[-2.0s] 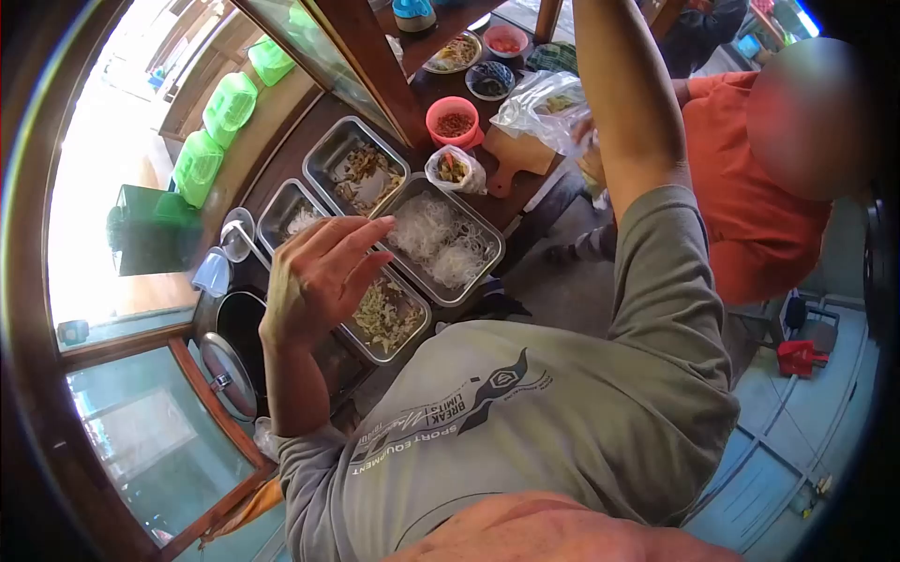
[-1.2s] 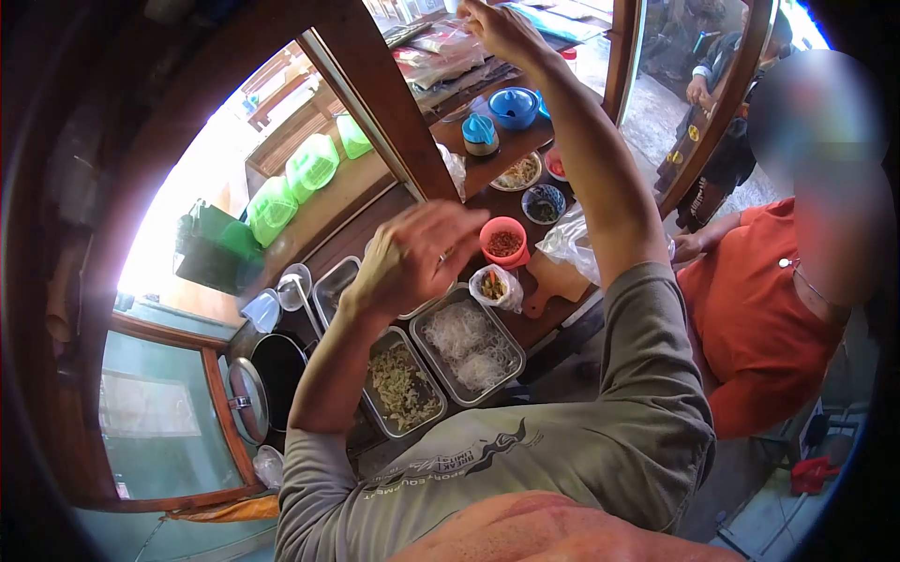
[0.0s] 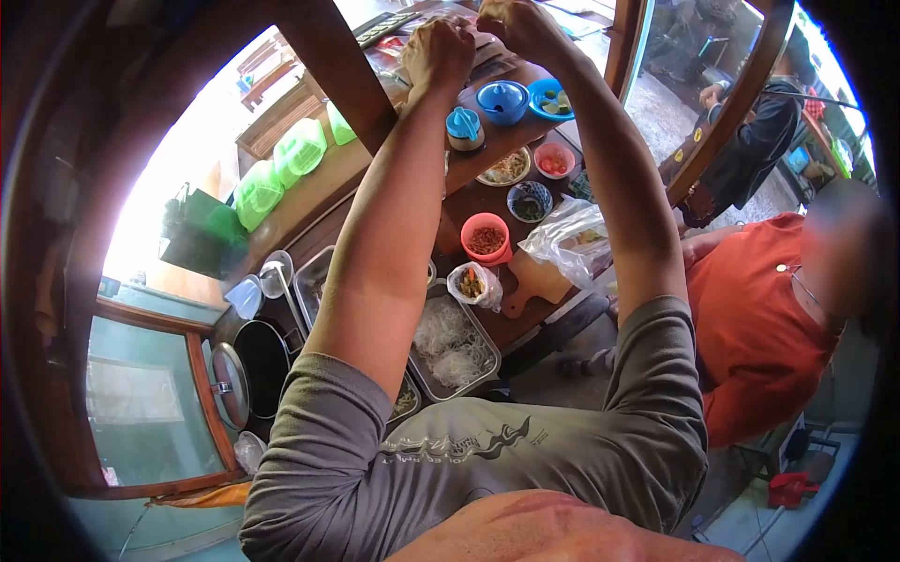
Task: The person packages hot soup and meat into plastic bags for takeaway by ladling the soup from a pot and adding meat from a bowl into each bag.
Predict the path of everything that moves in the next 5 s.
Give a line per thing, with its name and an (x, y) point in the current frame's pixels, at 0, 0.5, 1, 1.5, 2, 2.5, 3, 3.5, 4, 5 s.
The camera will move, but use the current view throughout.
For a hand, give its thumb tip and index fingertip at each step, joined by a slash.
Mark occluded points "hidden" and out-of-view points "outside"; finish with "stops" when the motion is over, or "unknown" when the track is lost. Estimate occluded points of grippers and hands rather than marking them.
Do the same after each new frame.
clear plastic bag: hidden hidden hidden outside (578, 68) (507, 10) (551, 31) (612, 69) (506, 207) (378, 370)
clear plastic bag: hidden hidden hidden hidden hidden hidden hidden (550, 9) (448, 235) (379, 401)
left hand: (469, 31)/(461, 26) (480, 35)/(472, 32) (476, 30)/(471, 25) (471, 38)/(456, 34) (465, 20)/(460, 19) (462, 21)/(460, 22) (476, 31)/(471, 20) (471, 35)/(467, 19) (532, 241)/(515, 152) (358, 372)/(365, 366)
right hand: (482, 20)/(484, 20) (495, 26)/(497, 22) (496, 18)/(499, 12) outside (637, 1)/outside (481, 37)/(477, 30) (485, 17)/(486, 14) (651, 3)/outside (523, 191)/(528, 179) (396, 351)/(399, 313)

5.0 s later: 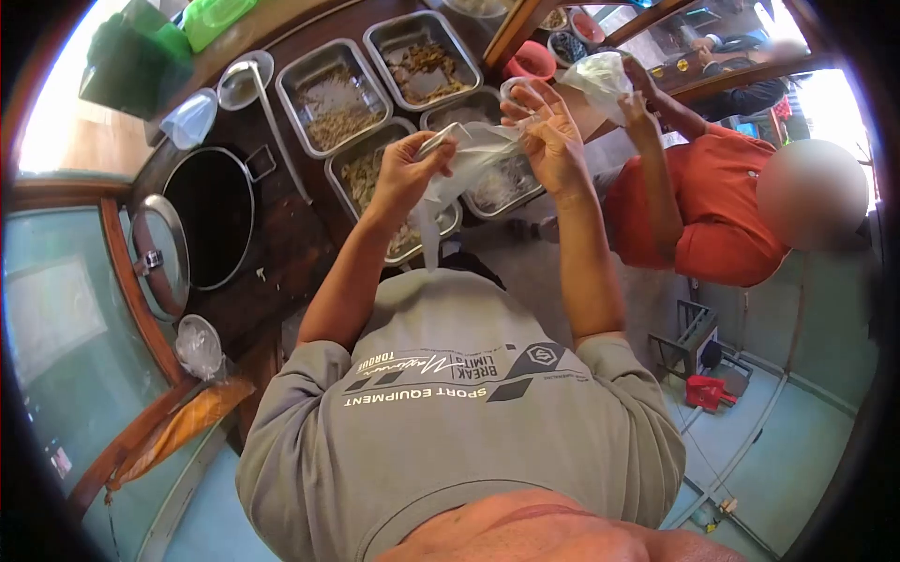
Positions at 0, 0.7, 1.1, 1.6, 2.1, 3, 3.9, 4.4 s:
clear plastic bag: (485, 148) (379, 207) (419, 201) (492, 199) (441, 203) (405, 268) (312, 271) (299, 289)
clear plastic bag: (429, 211) (337, 242) (307, 234) stops
left hand: (455, 149)/(457, 144) (320, 213)/(324, 204) (367, 194)/(366, 189) (473, 204)/(474, 188) (495, 238)/(479, 224) (397, 271)/(390, 253) (296, 268)/(299, 259) (283, 294)/(283, 276)
right hand: (531, 120)/(530, 82) (405, 176)/(399, 174) (455, 187)/(447, 183) (515, 185)/(500, 172) (490, 220)/(491, 223) (418, 275)/(414, 266) (309, 272)/(307, 264) (302, 290)/(295, 273)

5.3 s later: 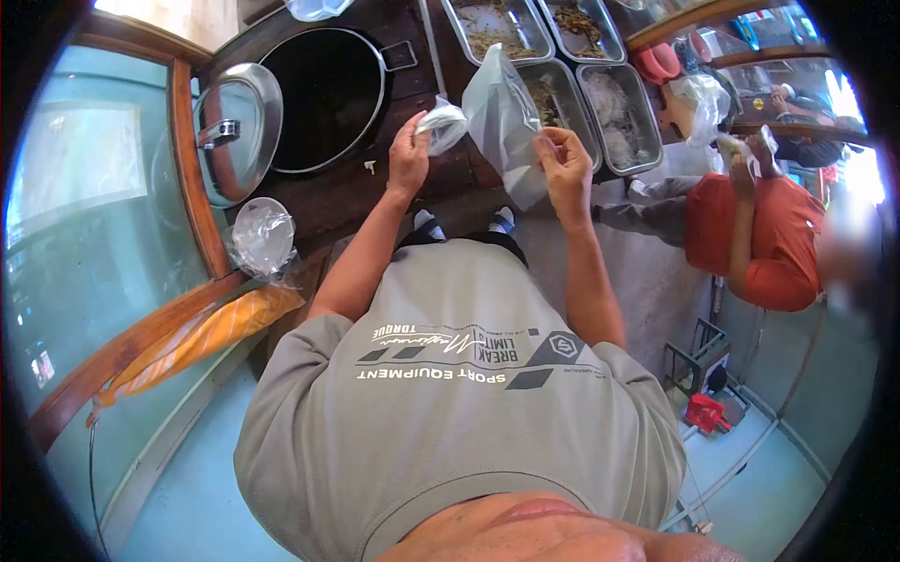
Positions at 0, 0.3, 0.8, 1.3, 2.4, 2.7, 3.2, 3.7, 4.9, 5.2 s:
clear plastic bag: (443, 126) (468, 128) stops
clear plastic bag: (503, 126) (536, 133) (570, 147) (614, 108) (638, 126) (610, 131) (618, 142) (602, 143) (599, 160) (579, 151)
left hand: (427, 131)/(424, 114) (486, 146)/(467, 99) (576, 129)/(570, 107) (620, 73)/(618, 76) (628, 174)/(625, 152) (592, 126)/(593, 126) (616, 141)/(622, 128) (609, 153)/(617, 138) (591, 158)/(605, 138) (576, 149)/(590, 131)
right hand: (536, 140)/(539, 135) (564, 138)/(573, 118) (624, 150)/(619, 134) (685, 156)/(656, 112) (632, 152)/(629, 148) (648, 152)/(642, 155) (646, 148)/(643, 143) (624, 157)/(619, 153) (620, 166)/(620, 161) (599, 176)/(605, 158)

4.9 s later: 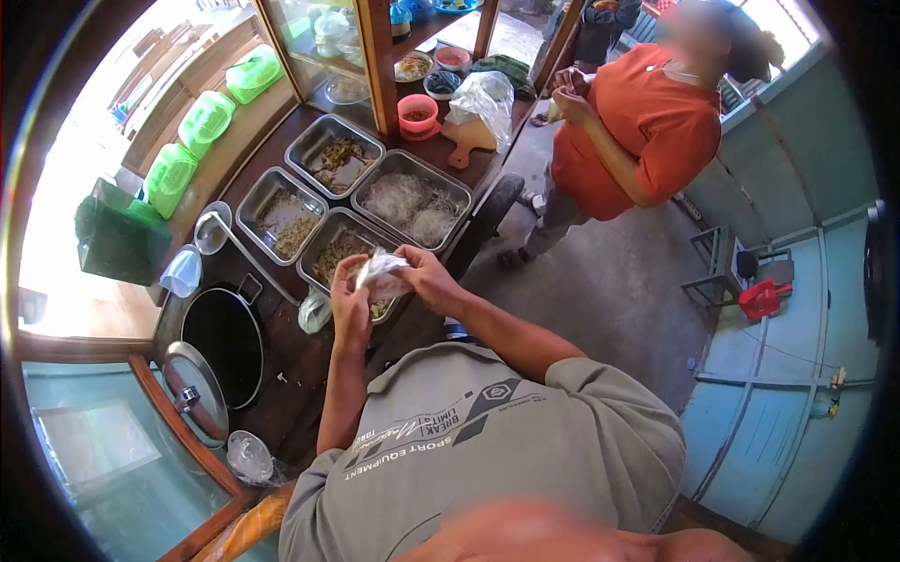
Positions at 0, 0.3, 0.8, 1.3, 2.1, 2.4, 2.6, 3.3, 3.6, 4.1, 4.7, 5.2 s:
clear plastic bag: (381, 274) (357, 284) (345, 350) (319, 381) (298, 375) (293, 372) (291, 370) (288, 378) (289, 389) (289, 413) stops
long metal ladle: (250, 253) (250, 253) (250, 253) (250, 253) (250, 253) (234, 263) (226, 255) (226, 295) (225, 344) (233, 339) hidden hidden
left hand: (368, 281)/(365, 259) (349, 289)/(348, 267) (338, 350)/(330, 340) (306, 380)/(306, 371) (290, 381)/(281, 369) (294, 383)/(276, 374) (294, 378)/(276, 374) (291, 385)/(276, 394) (287, 397)/(282, 401) (281, 416)/(276, 416) stops
right hand: (386, 270)/(386, 265) (377, 292)/(372, 276) (349, 347)/(338, 339) (322, 377)/(309, 370) (274, 365)/(268, 363) (273, 303)/(268, 295) (268, 299)/(261, 289) (273, 283)/(259, 272) (241, 329)/(243, 326) (243, 332)/(247, 329) (242, 327)/(246, 324) (248, 331)/(252, 330)

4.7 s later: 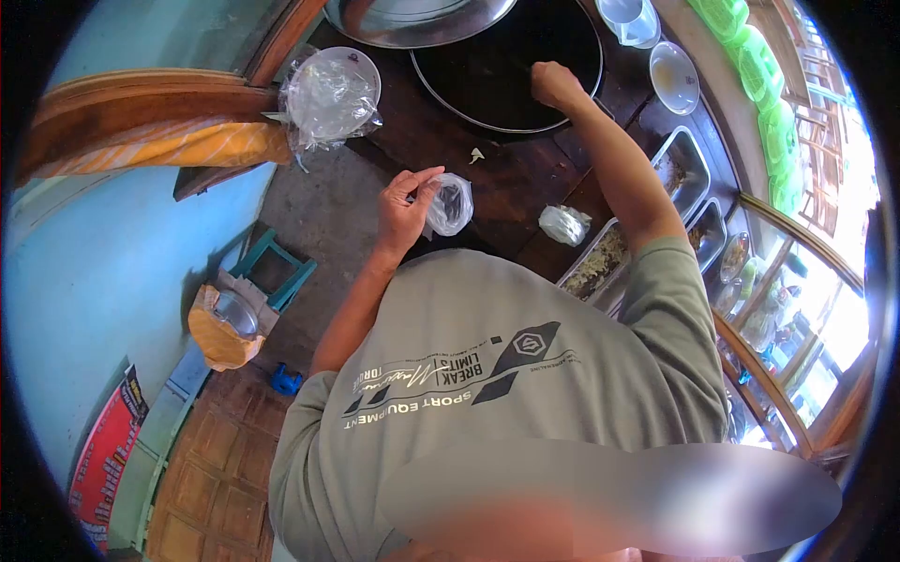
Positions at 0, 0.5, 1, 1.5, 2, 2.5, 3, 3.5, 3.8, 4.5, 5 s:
clear plastic bag: (447, 204) (448, 211) (453, 213) (453, 214) (452, 216) (459, 215) (465, 216) (459, 210) (446, 210) (454, 207) (480, 215)
long metal ladle: hidden hidden hidden hidden hidden (529, 88) (547, 79) (553, 78) (560, 85) (569, 121) (661, 191)
left hand: (439, 184)/(439, 170) (439, 191)/(441, 178) (446, 193)/(449, 180) (446, 194)/(450, 181) (444, 195)/(448, 182) (454, 194)/(459, 182) (461, 194)/(468, 182) (458, 186)/(464, 174) (448, 184)/(453, 173) (461, 189)/(463, 159) (488, 198)/(490, 158)
right hand: (539, 81)/(539, 83) (530, 84)/(527, 87) (533, 88)/(534, 87) (523, 86)/(523, 85) (520, 92)/(519, 92) (558, 108)/(557, 106) (577, 126)/(574, 112) (582, 156)/(575, 126) (579, 171)/(576, 141) (555, 219)/(566, 189) (604, 214)/(629, 202)

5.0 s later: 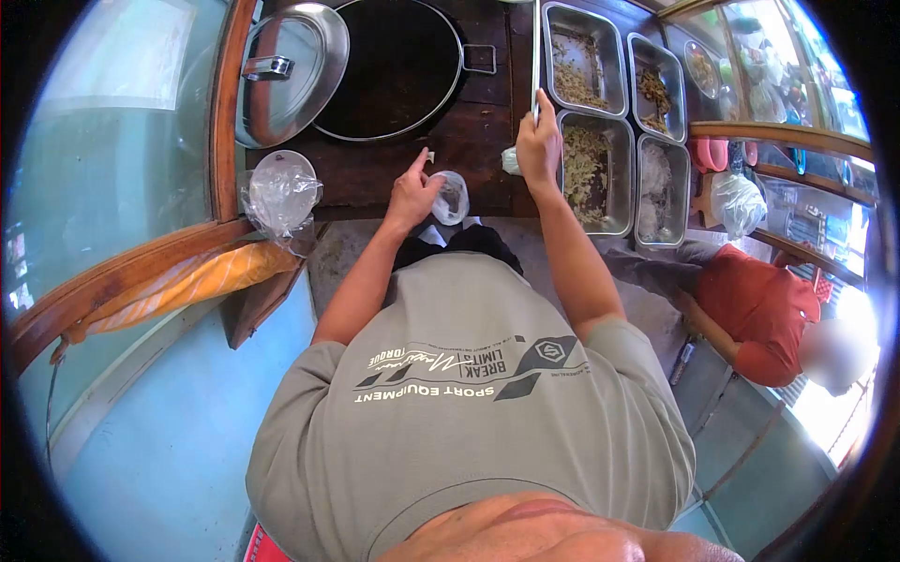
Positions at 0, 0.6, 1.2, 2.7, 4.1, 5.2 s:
clear plastic bag: (450, 198) (437, 181) (423, 188) (414, 182) (418, 165) (389, 180)
long metal ladle: (536, 53) (511, 53) stops
pale blue plastic measuring jug: outside outside outside outside outside (416, 66)
left hand: (443, 180)/(425, 151) (424, 165)/(422, 154) (417, 192)/(398, 171) (400, 182)/(397, 165) (402, 176)/(393, 176) (370, 193)/(366, 189)
right hand: (532, 116)/(543, 90) (497, 117)/(491, 95) (442, 207)/(420, 192) (435, 208)/(417, 185) (426, 142)/(414, 128) (439, 60)/(451, 56)

